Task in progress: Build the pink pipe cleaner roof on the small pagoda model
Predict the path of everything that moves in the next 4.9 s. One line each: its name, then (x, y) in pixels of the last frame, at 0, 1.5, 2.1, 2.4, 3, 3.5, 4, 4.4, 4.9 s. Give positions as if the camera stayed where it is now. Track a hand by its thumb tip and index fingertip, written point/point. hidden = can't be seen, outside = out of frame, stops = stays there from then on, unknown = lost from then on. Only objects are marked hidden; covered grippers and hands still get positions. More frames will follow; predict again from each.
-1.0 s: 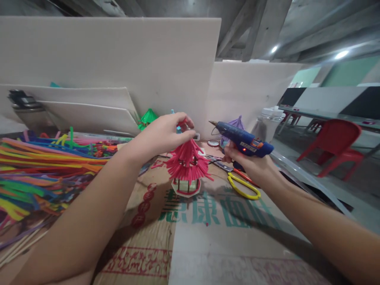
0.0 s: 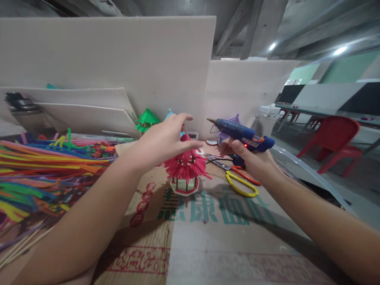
blue hot glue gun: (242, 136) (228, 159) (228, 159) (226, 159) (225, 160) (228, 158) (227, 158) stops
left hand: (198, 142)/(191, 124) (187, 131)/(183, 136) stops
right hand: (230, 141)/(224, 150) (214, 169)/(216, 162) (213, 169)/(217, 162) (211, 170)/(218, 162) (211, 168)/(220, 164) (213, 169)/(223, 166) (214, 168)/(220, 160) stops

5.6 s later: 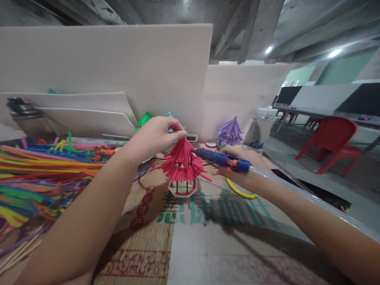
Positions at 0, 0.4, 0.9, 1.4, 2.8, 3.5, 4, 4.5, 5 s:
blue hot glue gun: (224, 160) (225, 160) (226, 159) (230, 158) (227, 159) (227, 160) (226, 159) (236, 142) (212, 140)
left hand: (186, 134)/(181, 138) (187, 135)/(183, 140) (189, 135)/(184, 140) (188, 135)/(184, 140) (192, 136)/(187, 141) (191, 136)/(186, 141) (191, 136)/(187, 141) (189, 134)/(185, 140) (179, 110)/(181, 125)
right hand: (211, 170)/(218, 161) (210, 170)/(217, 161) (210, 170)/(218, 160) (212, 168)/(221, 164) (210, 168)/(217, 159) (210, 169)/(217, 161) (209, 170)/(217, 160) (223, 145)/(226, 152) (208, 147)/(209, 146)

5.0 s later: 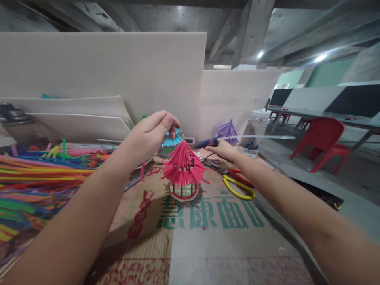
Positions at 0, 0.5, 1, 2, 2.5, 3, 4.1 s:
long pink pipe cleaner: (143, 169) (161, 171) (201, 208) (230, 206) (225, 223) (219, 219) (210, 216)
left hand: (176, 116)/(178, 130) (187, 120)/(193, 134) (194, 133)/(196, 142) (187, 139)/(186, 143) stops
right hand: (205, 149)/(206, 149) (205, 153)/(206, 151) (218, 154)/(219, 162) (198, 162)/(202, 169) (195, 169)/(199, 175) (194, 167)/(198, 174) (191, 166)/(201, 175)

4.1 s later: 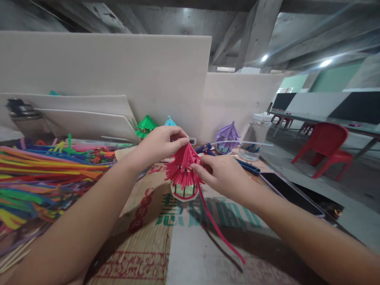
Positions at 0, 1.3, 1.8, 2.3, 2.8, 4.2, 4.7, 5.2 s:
pink-roofed pagoda model: (185, 170) (184, 172) (185, 171) (185, 171) (185, 170) (193, 172) (191, 170) (185, 169)
long pink pipe cleaner: (209, 214) (209, 201) (209, 202) (209, 204) (208, 202) (194, 216) (188, 211) (193, 211)
left hand: (189, 140)/(188, 144) (191, 141)/(189, 145) (191, 141)/(188, 145) (191, 141)/(189, 145) (190, 140)/(187, 144) (197, 153)/(201, 143) (194, 138)/(192, 142) (190, 138)/(186, 143)
right hand: (192, 165)/(201, 174) (191, 169)/(198, 173) (200, 164)/(199, 163) (199, 165)/(195, 165) (196, 166)/(197, 169) (197, 162)/(205, 158) (208, 157)/(209, 158) (232, 179)/(223, 169)

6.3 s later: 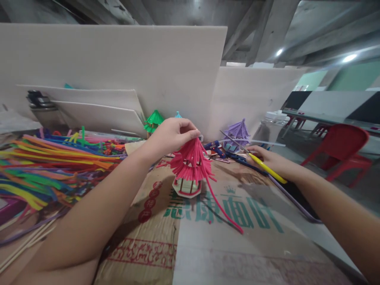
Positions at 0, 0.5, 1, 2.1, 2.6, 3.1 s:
pink-roofed pagoda model: (191, 167) (193, 166) (197, 170) stops
long pink pipe cleaner: (214, 196) (192, 209) (207, 215) (203, 222) (198, 228) (195, 226)
yellow-handled scissors: (256, 161) (262, 177) (256, 182) (253, 182) (250, 182) (248, 183)
left hand: (199, 132)/(196, 138) (198, 132)/(196, 138) (206, 137)/(203, 142) (209, 138)/(207, 144) stops
right hand: (245, 160)/(243, 152) (252, 187)/(243, 177) (243, 192)/(236, 180) (241, 195)/(234, 182) (241, 193)/(235, 185) (239, 198)/(225, 182)

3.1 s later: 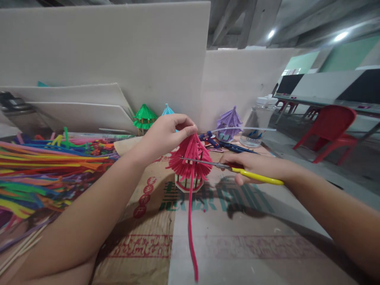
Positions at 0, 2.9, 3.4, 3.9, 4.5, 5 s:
pink-roofed pagoda model: (191, 162) (183, 156) stops
blue hot glue gun: (207, 136) (207, 136) (207, 136) (207, 136) (206, 136) (213, 130)
long pink pipe cleaner: (190, 215) (195, 234) stops
right hand: (230, 185)/(217, 171) (226, 169)/(223, 161) (226, 169)/(223, 162) (223, 151)/(222, 146) (206, 142)/(208, 140) unknown

